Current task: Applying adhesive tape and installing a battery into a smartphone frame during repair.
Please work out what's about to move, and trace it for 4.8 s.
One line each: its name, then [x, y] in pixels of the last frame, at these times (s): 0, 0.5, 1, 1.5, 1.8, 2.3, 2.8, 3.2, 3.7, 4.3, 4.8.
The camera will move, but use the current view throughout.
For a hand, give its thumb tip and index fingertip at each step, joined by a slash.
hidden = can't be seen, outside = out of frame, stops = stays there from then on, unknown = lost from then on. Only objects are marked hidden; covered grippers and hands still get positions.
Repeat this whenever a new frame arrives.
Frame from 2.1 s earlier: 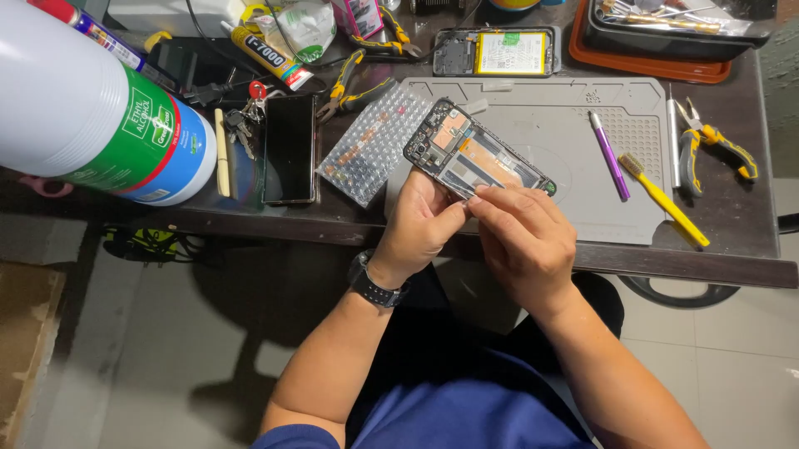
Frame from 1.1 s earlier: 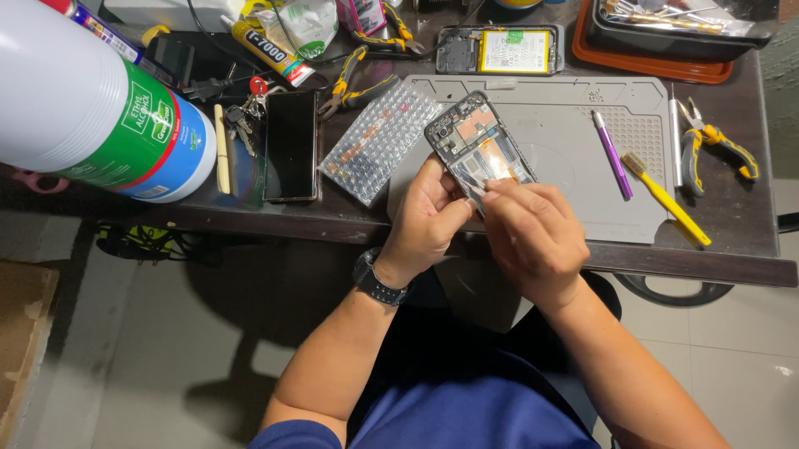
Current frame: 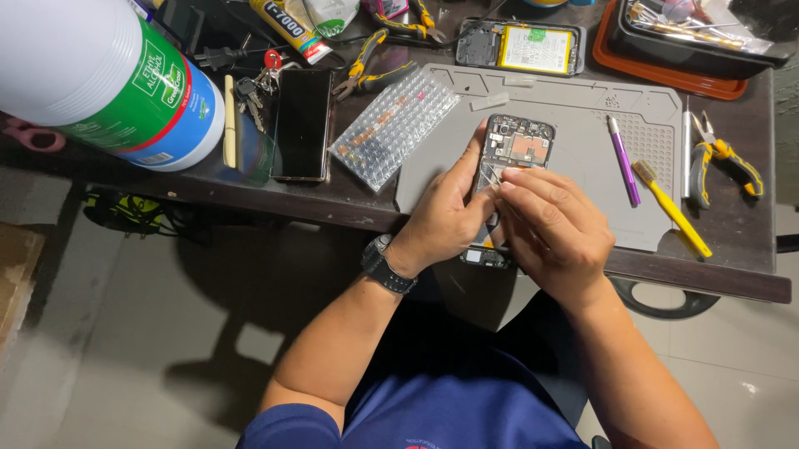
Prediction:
open smartphone frame: [506, 181] [515, 172] [514, 175] [506, 198] [501, 201] [494, 202] [498, 194] [494, 149] [484, 133] [474, 137] [487, 148]
metal tweezers: [494, 185] hidden hidden hidden hidden [561, 219] [572, 221] [623, 221] [509, 226] [561, 211] [614, 196]
left hand: [494, 191]/[487, 120] [484, 185]/[490, 140] [479, 183]/[488, 143] [487, 180]/[503, 140] [492, 177]/[510, 138] [477, 170]/[508, 146] [475, 166]/[505, 146] [463, 155]/[466, 141] [463, 156]/[470, 136] [446, 162]/[452, 140] [464, 171]/[478, 150]
right hand: [500, 196]/[498, 189] [501, 200]/[498, 194] [496, 212]/[492, 199] [521, 194]/[512, 189] [525, 194]/[513, 186] [523, 197]/[522, 188] [521, 194]/[526, 184] [594, 210]/[589, 205] [511, 200]/[503, 188] [629, 174]/[625, 157] [550, 156]/[563, 124]

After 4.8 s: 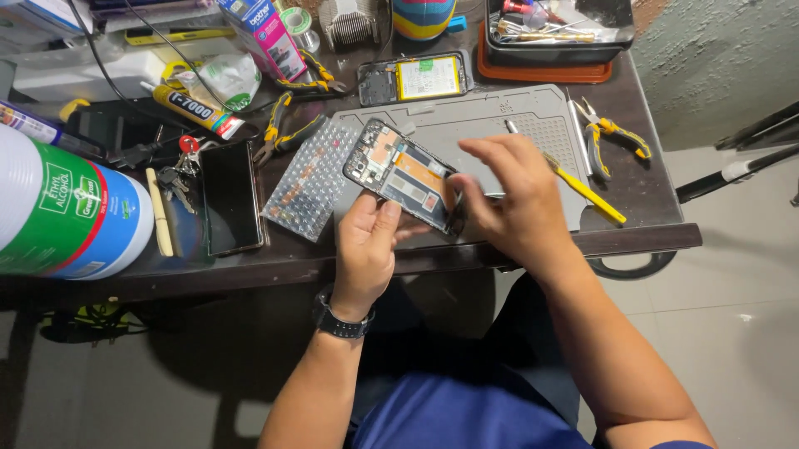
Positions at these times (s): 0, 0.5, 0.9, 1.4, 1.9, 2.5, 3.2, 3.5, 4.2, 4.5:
yellow-edged phone battery: [428, 77] [428, 77] [428, 77] [428, 77] [416, 82] [416, 77] [420, 75] [423, 74] [504, 91] [477, 156]
left hand: [391, 204]/[401, 180] [394, 206]/[405, 182] [392, 202]/[403, 186] [387, 201]/[399, 183] [386, 205]/[403, 195] [385, 204]/[404, 190] [387, 206]/[407, 194] [389, 206]/[408, 197] [389, 199]/[398, 181] [384, 198]/[392, 179]
right hand: [460, 172]/[460, 143] [446, 159]/[435, 160] [445, 155]/[443, 174] [436, 91]/[436, 80] [428, 92]/[418, 67] [430, 99]/[427, 50] [433, 71]/[433, 67] [436, 65]/[435, 60] [518, 92]/[506, 48] [477, 171]/[473, 114]

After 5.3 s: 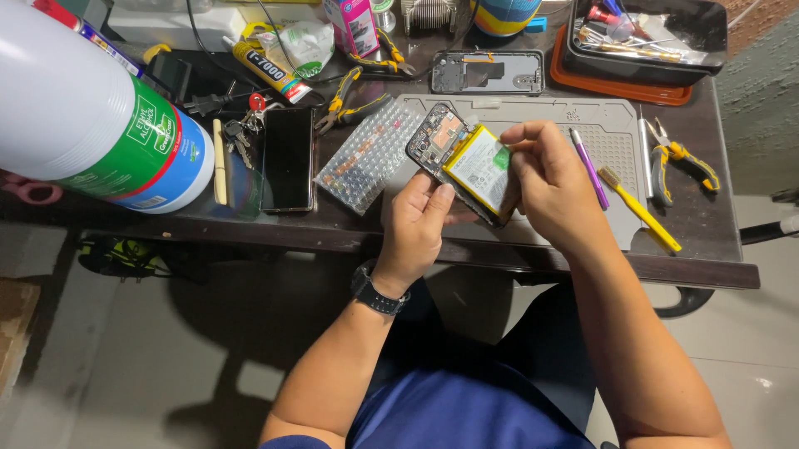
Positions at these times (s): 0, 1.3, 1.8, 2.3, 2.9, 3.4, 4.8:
yellow-edged phone battery: [481, 170] [477, 175] [481, 172] [477, 176] [475, 177] [476, 173] [475, 193]
left hand: [446, 184]/[456, 163] [448, 184]/[457, 163] [448, 185]/[456, 160] [446, 185]/[456, 163] [443, 186]/[452, 163] [438, 186]/[447, 159] [470, 197]/[460, 168]
right hand: [517, 158]/[503, 139] [516, 161]/[509, 150] [522, 159]/[513, 145] [511, 161]/[502, 149] [508, 166]/[500, 153] [512, 163]/[501, 153] [509, 176]/[499, 170]

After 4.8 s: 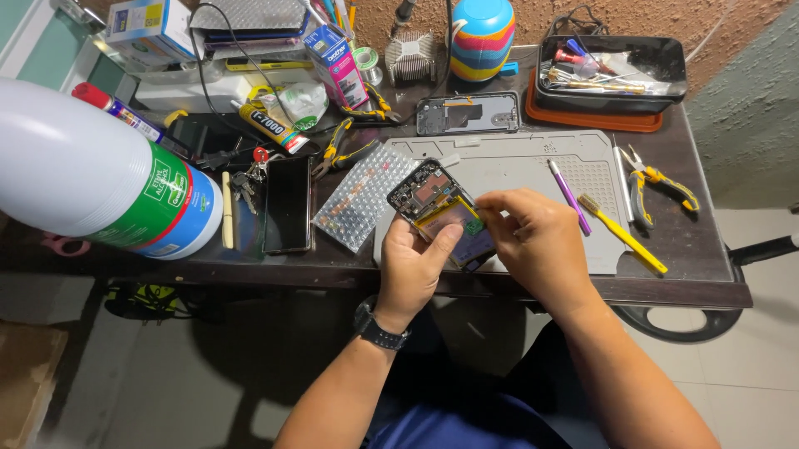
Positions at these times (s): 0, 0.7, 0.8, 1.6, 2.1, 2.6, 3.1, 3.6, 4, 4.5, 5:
left hand: [453, 233]/[443, 206] [452, 225]/[440, 200] [450, 221]/[438, 197] [445, 214]/[439, 202] [450, 224]/[446, 210] [448, 223]/[446, 207] [431, 212]/[427, 198] [437, 215]/[429, 200] [438, 213]/[430, 201] [440, 214]/[431, 204] [439, 214]/[437, 201]
right hand: [488, 212]/[477, 207] [486, 216]/[478, 212] [487, 215]/[476, 209] [474, 228]/[469, 210] [464, 211]/[458, 201] [467, 212]/[460, 202] [452, 233]/[453, 205] [456, 235]/[456, 198] [466, 241]/[461, 204] [466, 241]/[465, 207] [470, 244]/[468, 211]

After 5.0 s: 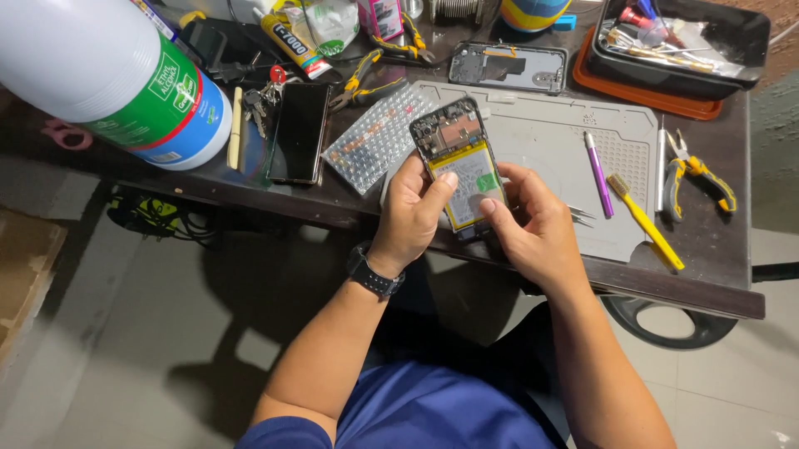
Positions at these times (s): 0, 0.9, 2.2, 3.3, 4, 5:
open smartphone frame: [459, 168] [464, 183] [454, 172] [463, 186] [466, 184] [484, 199]
yellow-edged phone battery: [467, 186] [468, 200] [461, 184] [468, 201] [469, 196] [478, 206]
metal tweezers: [579, 216] [579, 216] [579, 216] [579, 216] [579, 216] [577, 181]
yellow cleaning brush: [645, 222] [645, 222] [633, 204] [651, 133] [666, 51] [666, 51]
purple craft knife: [598, 175] [598, 175] [598, 175] [598, 175] [593, 157] [591, 180]
left hand: [459, 163]/[460, 148] [457, 168]/[469, 161] [432, 159]/[444, 153] [450, 173]/[459, 157] [462, 180]/[470, 156] [479, 189]/[511, 158]
right hand: [484, 203]/[489, 168] [487, 202]/[483, 182] [632, 215]/[637, 206] [660, 149]/[666, 122] [603, 154]/[601, 140] [582, 190]/[593, 182]

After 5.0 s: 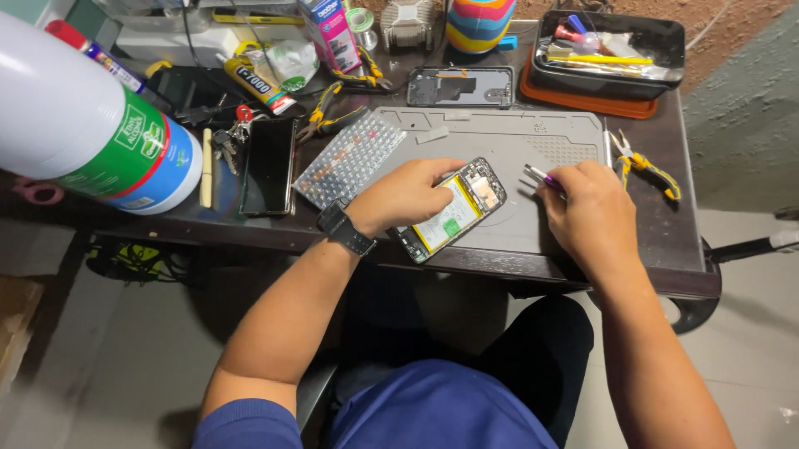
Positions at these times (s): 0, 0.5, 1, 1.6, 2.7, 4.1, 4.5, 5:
yellow-edged phone battery: [444, 217] [460, 202] [441, 212] stops
silver craft knife: [608, 147] [608, 147] [608, 147] [605, 142] [534, 126] [488, 139] [482, 139] [490, 141]
translucent blade cap: [432, 133] [432, 133] [432, 133] [432, 133] [432, 133] [460, 141] [464, 141] [473, 142]
left hand: [443, 201]/[472, 169] [462, 210]/[459, 168] [409, 151]/[425, 136] [419, 115]/[436, 112] [418, 127]/[424, 127] [448, 137]/[452, 137] [450, 136]/[455, 137] [463, 139]/[469, 134]
right hand: [544, 192]/[552, 184] [555, 180]/[558, 169] [582, 178]/[574, 158] [607, 168]/[614, 171] [555, 148]/[563, 146] [518, 144]/[505, 141] stops

